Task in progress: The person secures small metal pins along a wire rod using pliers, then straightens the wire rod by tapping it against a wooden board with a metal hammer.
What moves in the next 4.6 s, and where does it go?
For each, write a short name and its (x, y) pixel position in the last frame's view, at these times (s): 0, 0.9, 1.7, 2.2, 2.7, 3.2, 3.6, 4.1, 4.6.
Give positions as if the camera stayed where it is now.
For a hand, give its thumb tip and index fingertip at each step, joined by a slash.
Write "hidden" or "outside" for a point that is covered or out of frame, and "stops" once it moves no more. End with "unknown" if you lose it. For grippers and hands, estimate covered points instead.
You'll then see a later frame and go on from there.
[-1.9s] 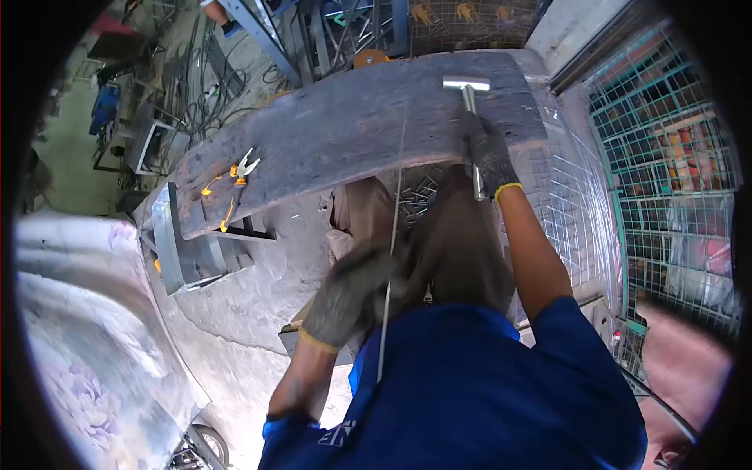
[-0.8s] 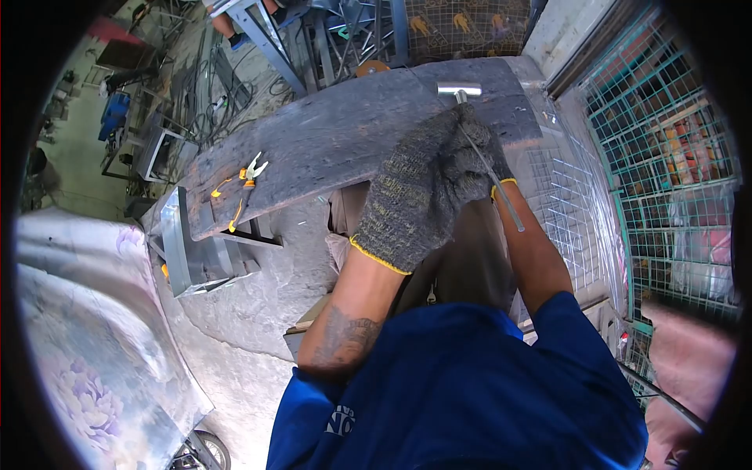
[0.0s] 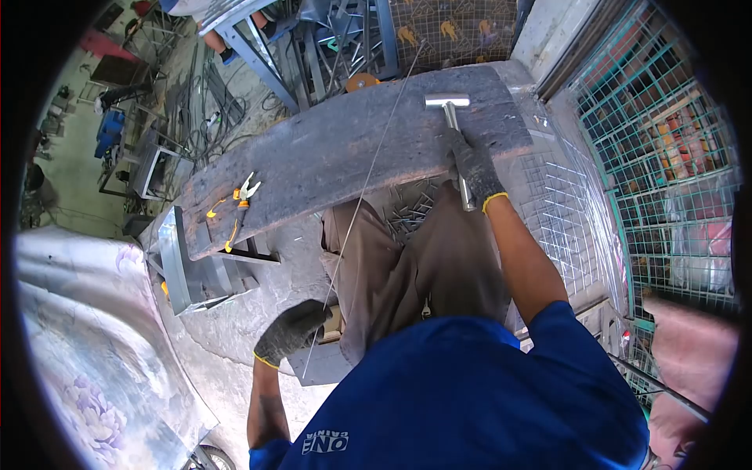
metal hammer: (455, 132) (444, 108) (438, 121) (446, 124) (436, 103) (441, 92) (436, 108) (416, 140) (408, 153)
left hand: (321, 327)/(328, 317) (312, 366)/(316, 362) (303, 376)/(307, 367) (302, 366)/(302, 366) (299, 365)/(297, 362) (301, 366)/(297, 365) (303, 365)/(297, 363) (308, 362)/(301, 362) (309, 353)/(303, 352)
right hand: (451, 133)/(447, 144) (442, 135)/(450, 144) (440, 142)/(448, 145) (444, 142)/(453, 146) (439, 125)/(447, 128) (443, 114)/(449, 113) (443, 126)/(448, 126) (426, 159)/(433, 156) (416, 177)/(427, 172)

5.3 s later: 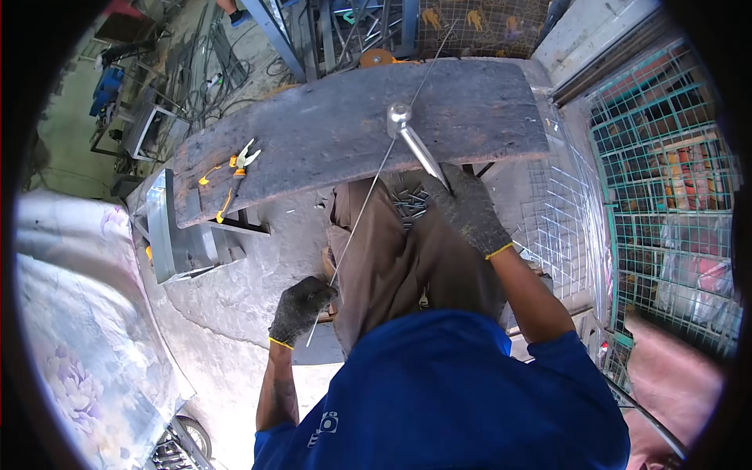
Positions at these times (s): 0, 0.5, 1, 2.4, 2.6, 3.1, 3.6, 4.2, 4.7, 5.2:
metal hammer: (423, 155) (446, 153) (430, 117) (441, 118) (431, 124) (435, 122) (426, 144) (473, 136) (479, 137) (476, 143)
plain wire rod: (378, 175) (372, 169) (374, 171) (379, 175) (379, 176) (378, 175) (380, 170) (465, 202) (475, 156) (418, 206)
left hand: (331, 298)/(330, 295) (320, 296)/(322, 288) (319, 300)/(319, 296) (322, 309)/(317, 306) (323, 309)/(318, 307) (321, 310)/(317, 307) (327, 305)/(324, 304) (442, 157)/(472, 153) (457, 127)/(471, 126) (410, 229)/(420, 219)
right hand: (431, 182)/(439, 174) (444, 180)/(451, 180) (440, 146)/(439, 154) (448, 140)/(446, 150) (443, 142)/(445, 145) (440, 151)/(447, 138) (436, 170)/(442, 159) (470, 155)/(462, 159) (481, 154)/(463, 168) (476, 152)/(460, 167)

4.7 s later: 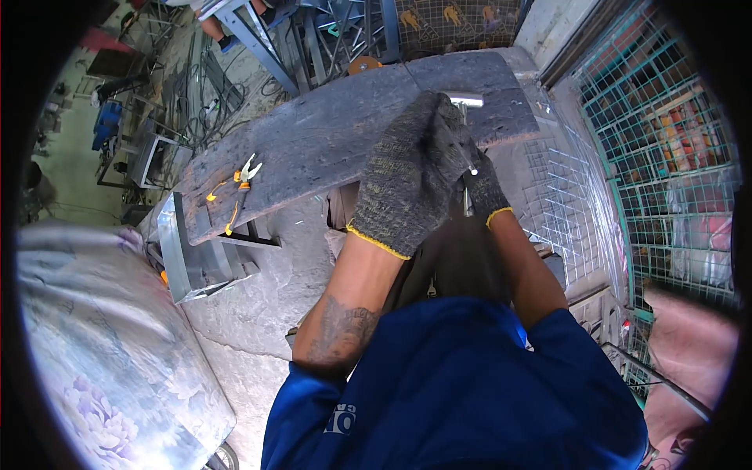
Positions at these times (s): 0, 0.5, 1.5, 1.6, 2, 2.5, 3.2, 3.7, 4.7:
metal hammer: (464, 123) (463, 130) (438, 119) (439, 118) (473, 126) (477, 120) (445, 126) stops
plain wire rod: (449, 132) (409, 191) (387, 184) (387, 182) (377, 208) (487, 178) (463, 209) (581, 123) hidden
left hand: (428, 108)/(441, 105) (403, 213)/(413, 203) (332, 329)/(338, 323) (333, 329)/(338, 322) (367, 270)/(378, 274) (457, 149)/(485, 134) (477, 231)/(477, 230) (492, 209)/(495, 199) (528, 142)/(539, 115)
right hand: (467, 138)/(453, 155) (463, 137)/(451, 154) (446, 144)/(455, 137) (447, 143)/(456, 140) (474, 133)/(458, 153) (480, 142)/(464, 156) (448, 153)/(442, 159) (578, 191)/(570, 188) (598, 225)/(595, 228)

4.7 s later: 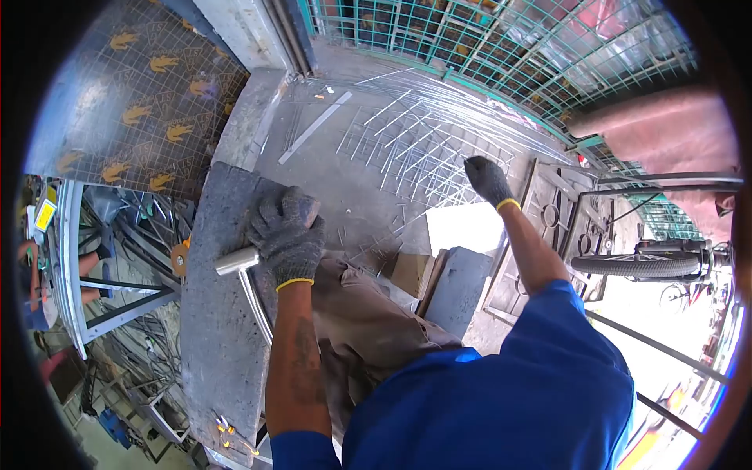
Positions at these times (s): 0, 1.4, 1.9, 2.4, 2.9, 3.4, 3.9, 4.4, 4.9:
wire rod with cross pins: hidden (386, 237) (400, 238) (423, 197) (453, 114) (214, 343) (280, 388) (290, 379) (265, 380)
left hand: (315, 221)/(293, 191) (312, 219)/(290, 189) (312, 218)/(291, 188) (315, 220)/(292, 190) (317, 231)/(290, 199) (332, 324)/(311, 299) outside (237, 433)/(221, 444) (230, 432)/(221, 438)
right hand: (467, 165)/(469, 166) (411, 222)/(404, 216) (415, 223)/(413, 220) (455, 179)/(453, 176) (493, 156)/(491, 143) (322, 361)/(307, 352) (301, 387)/(286, 379) (313, 381)/(302, 369) (281, 378)/(271, 368)

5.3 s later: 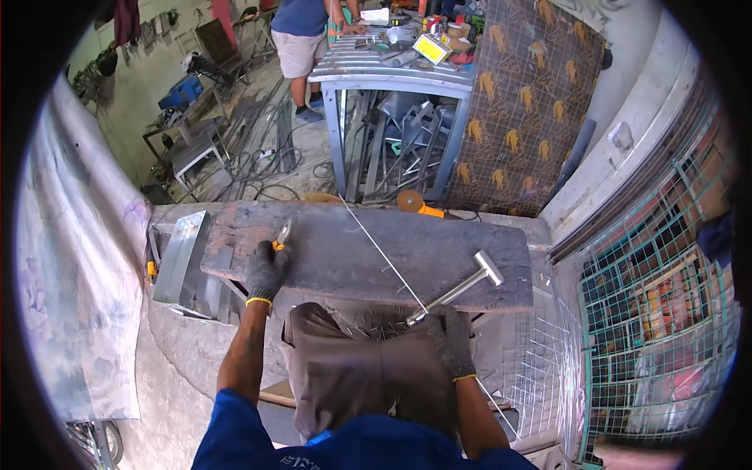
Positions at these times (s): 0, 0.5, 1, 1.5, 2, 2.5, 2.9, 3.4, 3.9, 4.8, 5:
metal hammer: (462, 287) (462, 287) (462, 287) (462, 287) (476, 297) (502, 325) (490, 433) (484, 436) (477, 440) stops
wire rod with cross pins: (421, 305) (424, 293) (404, 286) (410, 289) (409, 269) (406, 267) (416, 264) (415, 265) (428, 288) (445, 271) (443, 274)
orange-handled pliers: (277, 244) (339, 310) (313, 319) (318, 336) (315, 315) (327, 325) (333, 333) (335, 332) (355, 344) (371, 325) (370, 329)
left hand: (288, 251)/(275, 249) (340, 310)/(350, 301) (284, 310)/(326, 307) (294, 320)/(322, 323) (286, 298)/(319, 301) (324, 312)/(338, 315) (330, 318)/(344, 322) (333, 323)/(348, 326) (360, 349)/(369, 351) (380, 341)/(384, 320) (382, 348)/(384, 325)
right hand: (433, 319)/(438, 312) (446, 317)/(447, 304) (445, 292)/(432, 278) (435, 287)/(430, 275) (459, 317)/(469, 300) (499, 343)/(505, 339) (477, 444)/(484, 450) (472, 445)/(486, 448) (395, 343)/(391, 309) (428, 284)/(436, 271) (427, 289)/(434, 273)

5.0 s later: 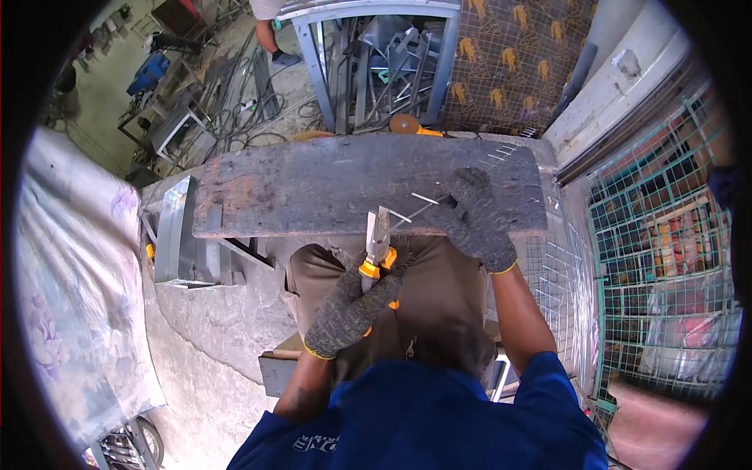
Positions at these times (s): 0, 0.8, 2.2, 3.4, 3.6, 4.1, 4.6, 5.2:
wire rod with cross pins: (452, 194) (452, 204) (448, 206) (434, 219) (439, 219) (435, 222) (435, 227) (435, 229)
orange-handled pliers: (376, 266) (382, 276) (388, 299) (376, 293) (377, 288) (386, 295) (377, 298) (379, 300)
left hand: (392, 287)/(391, 258) (399, 298)/(397, 269) (408, 316)/(407, 298) (387, 319)/(384, 294) (387, 304)/(389, 289) (395, 314)/(399, 297) (387, 320)/(385, 287) (387, 319)/(388, 291)
right hand: (435, 212)/(442, 194) (430, 225)/(438, 204) (420, 281)/(416, 231) (390, 292)/(394, 243) (393, 289)/(394, 221) (405, 272)/(401, 236) (406, 276)/(397, 243) (415, 266)/(394, 241)

